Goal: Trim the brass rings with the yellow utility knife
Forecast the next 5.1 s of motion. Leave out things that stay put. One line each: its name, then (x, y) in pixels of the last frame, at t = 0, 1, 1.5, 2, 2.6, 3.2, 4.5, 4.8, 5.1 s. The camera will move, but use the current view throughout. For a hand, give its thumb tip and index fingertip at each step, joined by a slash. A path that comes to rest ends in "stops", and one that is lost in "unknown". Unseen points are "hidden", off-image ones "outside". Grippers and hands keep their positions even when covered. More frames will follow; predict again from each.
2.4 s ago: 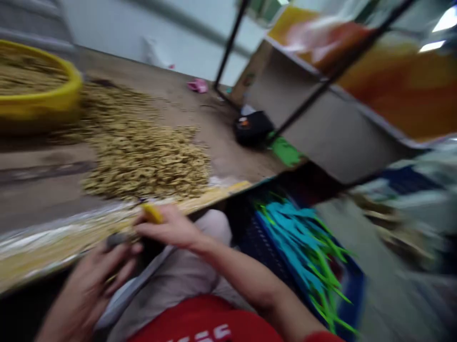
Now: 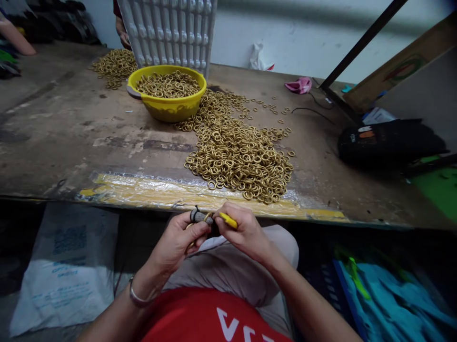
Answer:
yellow utility knife: (228, 219) hidden hidden (237, 203) (235, 211) (236, 200) hidden hidden hidden
brass ring: hidden hidden hidden hidden (219, 223) (214, 235) hidden hidden hidden

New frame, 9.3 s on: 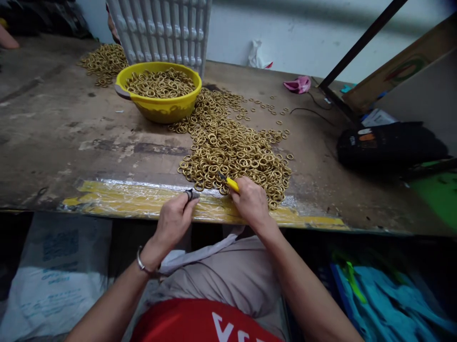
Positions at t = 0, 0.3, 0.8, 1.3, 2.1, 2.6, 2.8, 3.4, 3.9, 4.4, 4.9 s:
yellow utility knife: (232, 184) (233, 192) (235, 207) (237, 238) (233, 197) (235, 206) (235, 211) (237, 227) (234, 227) (226, 231) (227, 195)
brass ring: hidden hidden (216, 219) (219, 232) hidden hidden hidden hidden hidden hidden hidden
brass ring: hidden hidden hidden hidden hidden hidden hidden (218, 231) (210, 225) (214, 223) (216, 230)
left hand: (197, 201)/(193, 210) (196, 190)/(193, 196) (216, 217)/(214, 223) (221, 238)/(218, 246) (230, 242)/(224, 247) unknown
right hand: (234, 188)/(234, 191) (225, 194)/(224, 200) (218, 215)/(219, 220) (237, 240)/(227, 236) (247, 205)/(241, 205) unknown

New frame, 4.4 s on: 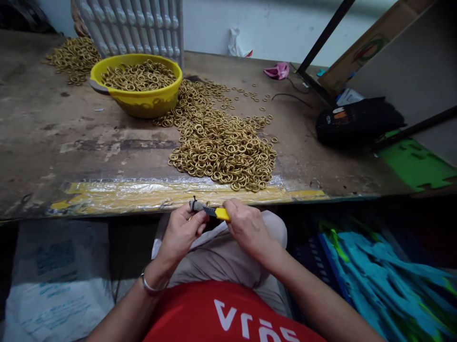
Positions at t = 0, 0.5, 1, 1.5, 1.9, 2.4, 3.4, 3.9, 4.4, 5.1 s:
yellow utility knife: (221, 213) (219, 180) (220, 189) (217, 201) (221, 224) (234, 183) (233, 194) (225, 216) (243, 184) (238, 187)
brass ring: hidden hidden (207, 199) (202, 213) (207, 216) (210, 223) hidden hidden hidden hidden
brass ring: hidden hidden hidden hidden hidden hidden (212, 206) (210, 207) (212, 215) hidden
left hand: (209, 210)/(205, 216) (213, 213)/(209, 219) (205, 208)/(203, 211) (204, 219)/(202, 221) (210, 223)/(205, 226) (215, 228)/(211, 236) (215, 213)/(219, 214) (212, 215)/(209, 221) (214, 222)/(208, 229) (218, 198)/(215, 197)
right hand: (229, 214)/(225, 215) (227, 184)/(222, 182) (206, 190)/(215, 200) (204, 208)/(216, 221) (230, 227)/(226, 229) (238, 186)/(238, 187) (215, 200)/(216, 202) (238, 213)/(227, 211) (244, 187)/(244, 190) (226, 198)/(229, 203)

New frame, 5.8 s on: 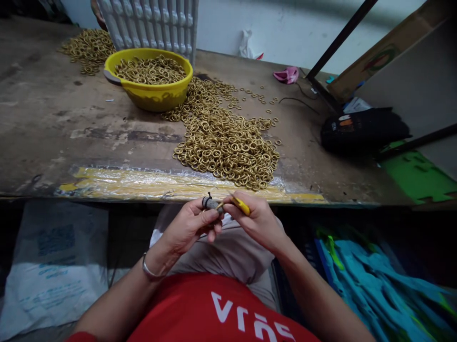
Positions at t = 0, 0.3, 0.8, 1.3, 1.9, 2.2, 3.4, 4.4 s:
yellow utility knife: (241, 204) (230, 215) (229, 200) (236, 182) (238, 190) (225, 211) (224, 173) (221, 196)
brass ring: hidden hidden hidden hidden (217, 200) (214, 198) (207, 195) hidden
left hand: (221, 212)/(223, 214) (219, 210)/(215, 217) (221, 219)/(212, 224) (209, 199)/(208, 202) (217, 202)/(219, 208) (215, 203)/(213, 212) (207, 196)/(206, 201) (205, 199)/(206, 203)
right hand: (227, 208)/(225, 212) (239, 219)/(228, 214) (244, 200)/(238, 201) (240, 185)/(240, 188) (223, 194)/(223, 202) (235, 211)/(223, 208) (233, 175)/(229, 175) (217, 197)/(209, 199)

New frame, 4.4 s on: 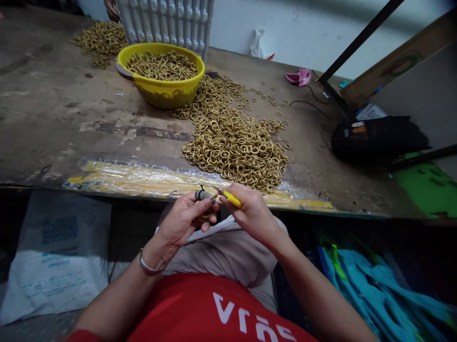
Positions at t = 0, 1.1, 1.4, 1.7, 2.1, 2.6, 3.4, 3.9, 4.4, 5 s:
yellow utility knife: (231, 199) (230, 175) (248, 174) (249, 191) (254, 202) (242, 220) (236, 195) (226, 179) (246, 184) (231, 208)
brass ring: hidden hidden (231, 183) (226, 198) (229, 205) (227, 208) (226, 217) (217, 202) hidden hidden
left hand: (216, 201)/(215, 205) (209, 225)/(205, 221) (215, 200)/(214, 199) (229, 202)/(228, 202) (234, 214)/(233, 210) (227, 214)/(227, 216) (227, 223)/(223, 230) (218, 200)/(221, 202) (221, 190)/(223, 197) (222, 205)/(219, 208)
right hand: (226, 199)/(218, 201) (241, 173)/(237, 174) (234, 178)/(230, 183) (229, 194)/(224, 198) (232, 203)/(229, 210) (239, 219)/(227, 213) (250, 201)/(243, 201) (238, 180)/(233, 181) (227, 190)/(226, 194) (239, 208)/(228, 204)

